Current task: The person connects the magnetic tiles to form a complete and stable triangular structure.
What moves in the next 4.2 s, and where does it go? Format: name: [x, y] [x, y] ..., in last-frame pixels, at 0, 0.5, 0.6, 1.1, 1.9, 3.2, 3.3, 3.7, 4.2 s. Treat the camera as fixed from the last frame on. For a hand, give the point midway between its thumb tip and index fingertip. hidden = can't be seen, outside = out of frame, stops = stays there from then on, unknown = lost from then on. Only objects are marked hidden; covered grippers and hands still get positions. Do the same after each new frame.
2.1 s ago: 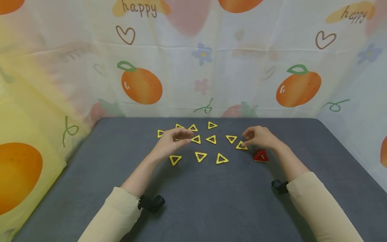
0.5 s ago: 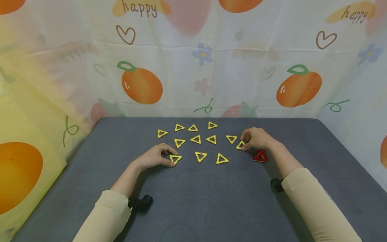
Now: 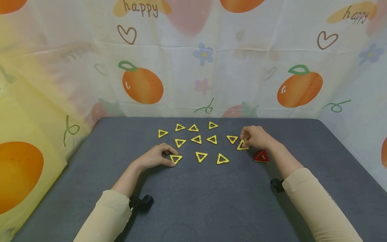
yellow and red triangular magnetic tile: [242, 146] [238, 140] [235, 140] [212, 154] [194, 182] [191, 187] stops
yellow and red triangular magnetic tile: [176, 159] [176, 159] [176, 159] [176, 159] [176, 159] [175, 159] [175, 158] [173, 154] [181, 167]
left hand: [173, 159] [174, 159] [174, 159] [173, 159] [173, 159] [173, 158] [173, 158] [172, 156] [180, 168]
right hand: [238, 143] [233, 137] [230, 138] [208, 151] [190, 178] [189, 183] stops

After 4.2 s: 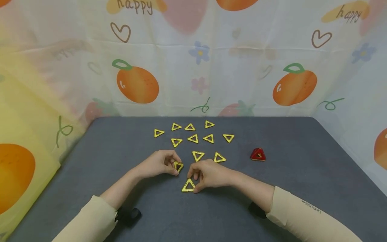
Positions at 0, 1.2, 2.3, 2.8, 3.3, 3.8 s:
yellow and red triangular magnetic tile: [178, 167] [184, 182] stops
left hand: [177, 168] [183, 184] stops
right hand: [187, 185] [189, 185] [198, 160] [213, 153] [214, 156] [215, 156]

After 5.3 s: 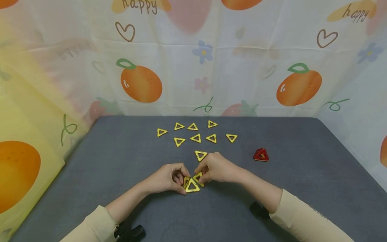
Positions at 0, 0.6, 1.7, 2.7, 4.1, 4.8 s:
right hand: [193, 178] [191, 181] [188, 183] [189, 183] [222, 131] [226, 137]

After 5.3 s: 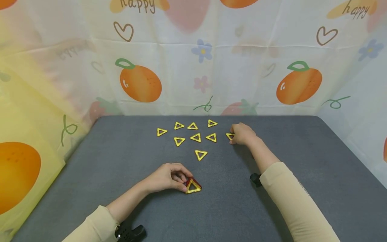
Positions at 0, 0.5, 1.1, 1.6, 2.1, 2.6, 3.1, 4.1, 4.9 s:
yellow and red triangular magnetic tile: [230, 136] [231, 137] [230, 137] [218, 151] [211, 160] [204, 167] [199, 174] [192, 187] [192, 186]
right hand: [226, 137] [226, 138] [224, 135] [211, 147] [206, 162] [202, 166] [195, 176] [192, 187] [191, 186]

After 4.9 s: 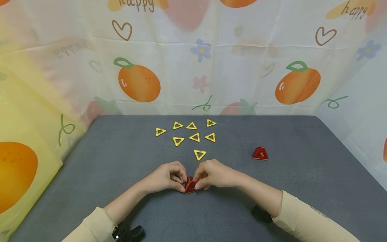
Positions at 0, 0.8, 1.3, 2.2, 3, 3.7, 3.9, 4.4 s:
yellow and red triangular magnetic tile: [190, 188] [192, 188] [197, 182] [228, 150] [241, 149] [242, 153] stops
yellow and red triangular magnetic tile: [187, 184] [189, 184] [194, 178] [226, 146] [238, 146] [239, 149] stops
yellow and red triangular magnetic tile: [193, 182] [194, 182] [199, 176] [231, 145] [243, 145] [244, 149] stops
yellow and red triangular magnetic tile: [191, 186] [192, 186] [197, 179] [229, 148] [242, 147] [243, 151] stops
left hand: [183, 185] [185, 187] [190, 180] [221, 148] [234, 146] [235, 150] stops
right hand: [190, 186] [192, 186] [196, 178] [227, 147] [239, 146] stops

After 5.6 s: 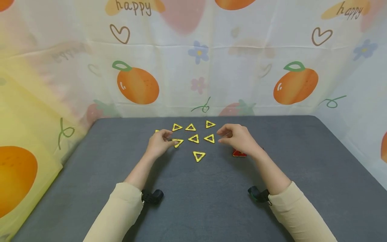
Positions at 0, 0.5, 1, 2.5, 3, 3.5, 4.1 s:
yellow and red triangular magnetic tile: [199, 156] [199, 156] [198, 156] [200, 155] [197, 157] [183, 175] [180, 181]
right hand: [214, 138] [197, 146] [192, 153] [193, 155] [191, 156] [178, 172] [175, 178]

